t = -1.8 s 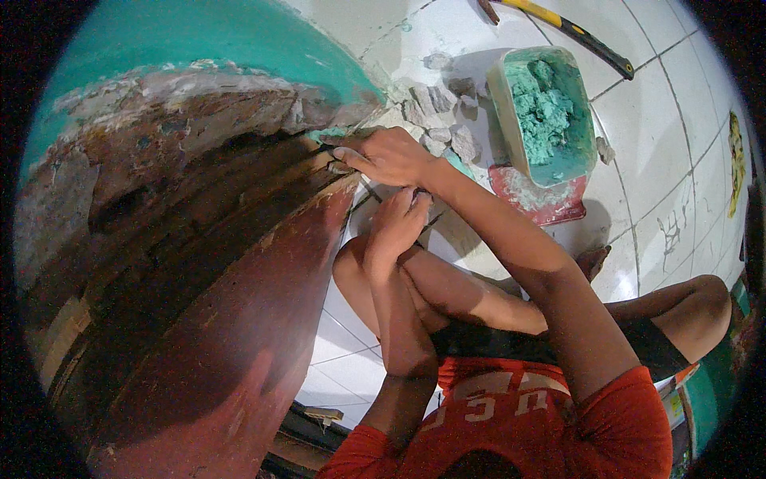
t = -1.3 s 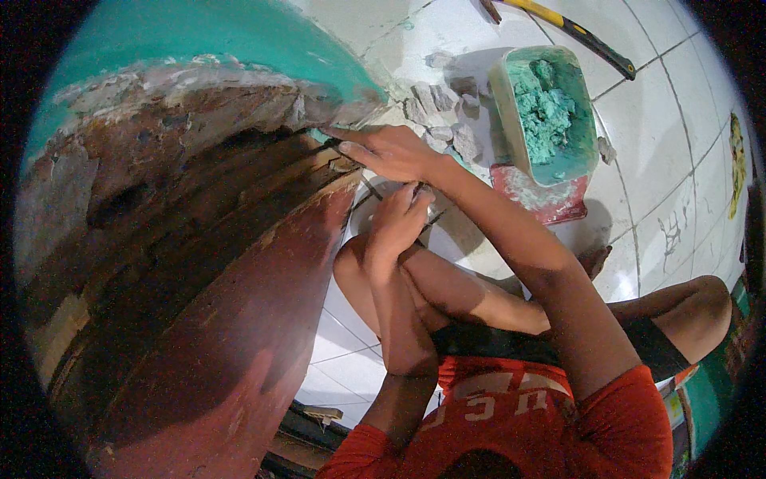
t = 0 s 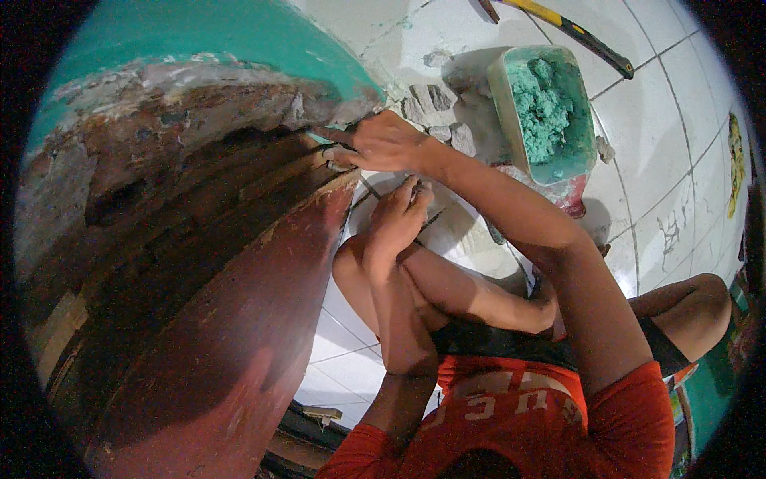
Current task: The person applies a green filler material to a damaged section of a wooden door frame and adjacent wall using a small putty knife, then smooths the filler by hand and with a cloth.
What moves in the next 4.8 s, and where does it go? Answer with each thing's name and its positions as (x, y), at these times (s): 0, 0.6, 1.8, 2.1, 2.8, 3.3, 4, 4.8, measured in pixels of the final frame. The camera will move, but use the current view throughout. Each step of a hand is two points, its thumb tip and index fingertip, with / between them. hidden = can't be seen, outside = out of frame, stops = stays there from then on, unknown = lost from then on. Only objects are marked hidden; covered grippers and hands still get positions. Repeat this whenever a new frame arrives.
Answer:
small dark putty knife: (326, 143) (325, 136) (431, 162) (575, 116) (554, 106) (482, 141) (352, 125) (346, 134)
left hand: (428, 190)/(421, 189) (429, 193)/(422, 191) (426, 186)/(422, 187) (437, 172)/(430, 182) (436, 166)/(432, 175) (413, 175)/(409, 182) (411, 188)/(405, 190) (420, 185)/(413, 188)
right hand: (353, 154)/(352, 148) (342, 155)/(361, 150) (440, 166)/(428, 139) (570, 122)/(572, 107) (558, 114)/(549, 94) (496, 149)/(484, 133) (352, 124)/(344, 121) (378, 147)/(344, 117)

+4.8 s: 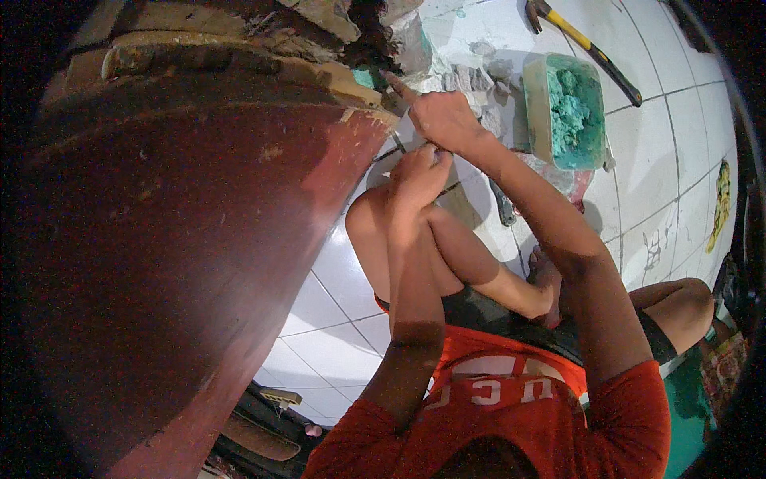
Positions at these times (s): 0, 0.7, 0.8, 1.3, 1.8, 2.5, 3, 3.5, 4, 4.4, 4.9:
small dark putty knife: (388, 89) (388, 89) (381, 85) (382, 89) (379, 88) (383, 87) (382, 88) (377, 87) (380, 88) (380, 86) (370, 85)
right hand: (414, 108)/(391, 72) (410, 109)/(386, 70) (410, 108)/(386, 70) (404, 104)/(397, 83) (395, 100)/(373, 71) (405, 106)/(385, 70) (402, 104)/(382, 76) (398, 104)/(395, 95) (396, 104)/(401, 103) stops

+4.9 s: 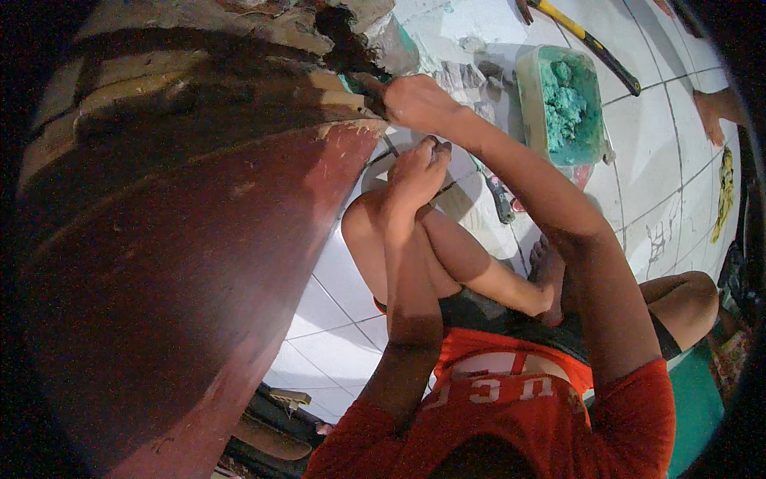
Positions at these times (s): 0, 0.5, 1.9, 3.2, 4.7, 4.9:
small dark putty knife: (361, 87) (363, 87) (373, 94) (469, 110) (447, 118) (424, 96)
small grey plaster chunk: hidden hidden hidden hidden (417, 112) (399, 92)
left hand: (447, 153)/(435, 151) (447, 151)/(433, 154) (448, 152)/(436, 151) (440, 131)/(435, 141) (423, 145)/(417, 146) (416, 148)/(408, 148)
right hand: (391, 103)/(395, 101) (391, 106)/(376, 88) (397, 111)/(391, 99) (467, 136)/(470, 120) (429, 118)/(431, 103) (402, 101)/(406, 84)

